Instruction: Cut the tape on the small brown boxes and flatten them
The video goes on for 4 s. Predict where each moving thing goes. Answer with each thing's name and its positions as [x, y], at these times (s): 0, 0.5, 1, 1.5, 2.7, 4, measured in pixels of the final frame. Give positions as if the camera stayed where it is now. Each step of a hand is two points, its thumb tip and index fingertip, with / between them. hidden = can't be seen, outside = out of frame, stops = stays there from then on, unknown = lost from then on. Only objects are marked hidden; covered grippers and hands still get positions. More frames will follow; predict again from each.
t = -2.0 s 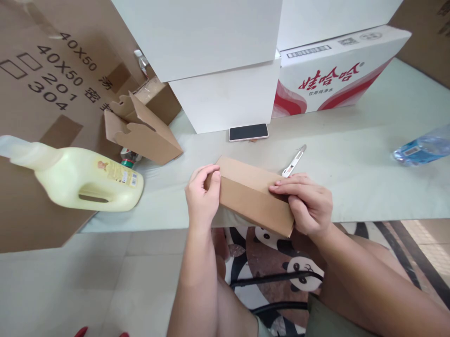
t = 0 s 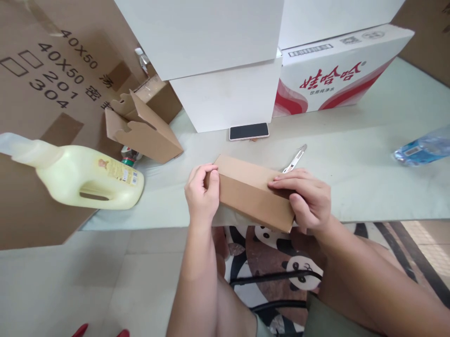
small brown taped cardboard box: [253, 193] [239, 189] [231, 179] [248, 170] [257, 171] [252, 201]
left hand: [214, 171]/[219, 170] [189, 171]/[196, 169] [173, 175]/[179, 173] [193, 172]/[206, 173] [232, 190]/[240, 184] [214, 176]/[213, 154]
right hand: [289, 195]/[270, 191] [298, 178]/[293, 162] [275, 191]/[265, 169] [283, 183]/[272, 165] [297, 171]/[287, 149] [263, 207]/[253, 174]

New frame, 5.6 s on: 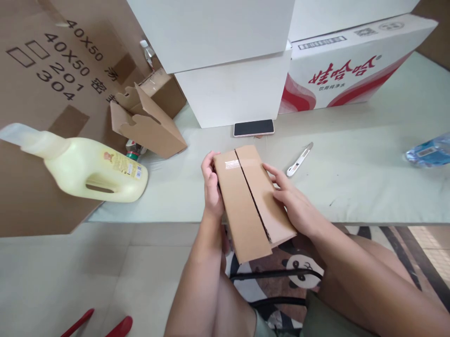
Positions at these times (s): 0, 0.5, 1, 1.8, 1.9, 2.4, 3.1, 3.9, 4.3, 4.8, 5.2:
small brown taped cardboard box: [253, 201] [253, 202] [253, 202] [253, 202] [253, 201] [253, 203] [251, 202] [232, 199] [235, 177] [248, 159] [261, 155]
right hand: [269, 191]/[260, 166] [262, 191]/[261, 169] [264, 187]/[257, 173] [264, 187]/[258, 173] [264, 187]/[258, 173] [266, 186]/[258, 177] [262, 188]/[256, 177] [268, 184]/[255, 176] [277, 188]/[254, 177] [261, 196]/[268, 162] [266, 185]/[277, 168]

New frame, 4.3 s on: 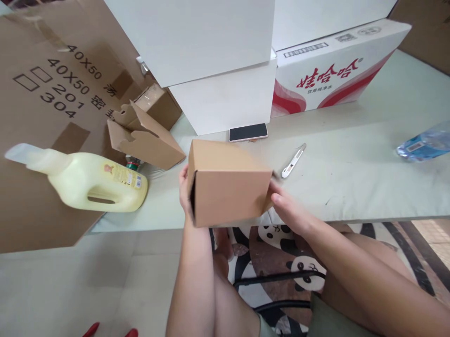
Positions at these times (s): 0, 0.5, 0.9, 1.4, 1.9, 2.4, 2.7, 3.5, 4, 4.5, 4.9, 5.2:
small brown taped cardboard box: [229, 183] [242, 164] [255, 159] [268, 154] [262, 153] [180, 133] [210, 148] [258, 149] [259, 148] [263, 148] [267, 149] [268, 153]
white utility knife: [293, 161] [293, 161] [293, 161] [291, 162] [289, 163] [288, 164] [290, 165] [317, 158] [329, 167] [371, 186] [342, 180] [325, 194]
right hand: [269, 192]/[248, 181] [256, 199]/[261, 166] [261, 189]/[272, 171] [308, 166]/[305, 171] [304, 172]/[300, 176] [281, 176]/[285, 173] [291, 173]/[293, 163] [313, 194]/[313, 173] [297, 174]/[308, 167] [326, 183]/[333, 176] [308, 173]/[319, 175] [286, 189]/[294, 196]

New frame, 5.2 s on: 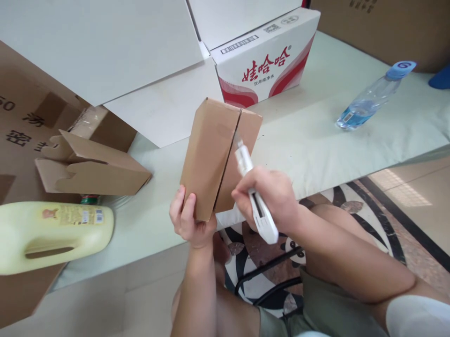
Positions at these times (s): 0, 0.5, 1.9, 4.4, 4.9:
small brown taped cardboard box: [219, 157] [156, 155] [203, 177] hidden [217, 214]
white utility knife: [256, 193] [266, 178] [237, 152] stops
left hand: [211, 205]/[195, 195] [149, 198]/[148, 194] [166, 198]/[170, 195] unknown
right hand: [230, 194]/[238, 199] [245, 184]/[249, 182] [238, 178]/[231, 173] unknown

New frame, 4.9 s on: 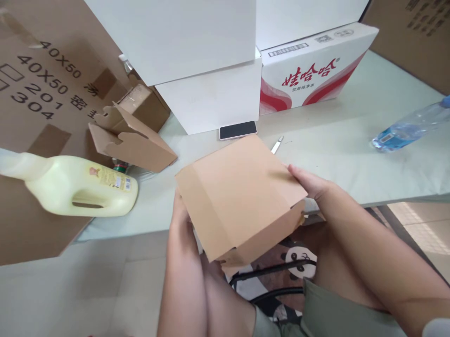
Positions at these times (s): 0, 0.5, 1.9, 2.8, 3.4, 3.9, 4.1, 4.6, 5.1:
small brown taped cardboard box: [241, 201] [233, 196] [227, 177] [228, 179] [228, 179] [221, 172] [224, 168] [374, 76] outside
right hand: [280, 167]/[264, 170] [264, 170]/[261, 171] [264, 171]/[266, 175] [264, 172]/[264, 176] [264, 172]/[264, 176] [265, 170]/[261, 166] [257, 175]/[258, 177] [408, 132]/[421, 132] outside

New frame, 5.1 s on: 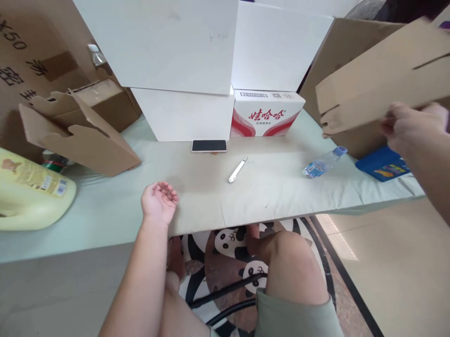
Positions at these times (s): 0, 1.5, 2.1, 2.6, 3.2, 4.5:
small brown taped cardboard box: [387, 77] [304, 127] stops
small brown open box with notched flaps: [81, 136] [86, 142] [199, 188] [206, 185] stops
left hand: [159, 184]/[163, 185] [89, 208]/[92, 213] [128, 193]/[145, 174] [152, 183]/[177, 182] [151, 189]/[180, 182] [153, 185]/[176, 184]
right hand: [389, 108]/[397, 105] [110, 154]/[110, 159] [236, 180]/[236, 161] [237, 187]/[246, 165] [237, 178]/[241, 163] [236, 176]/[239, 170]

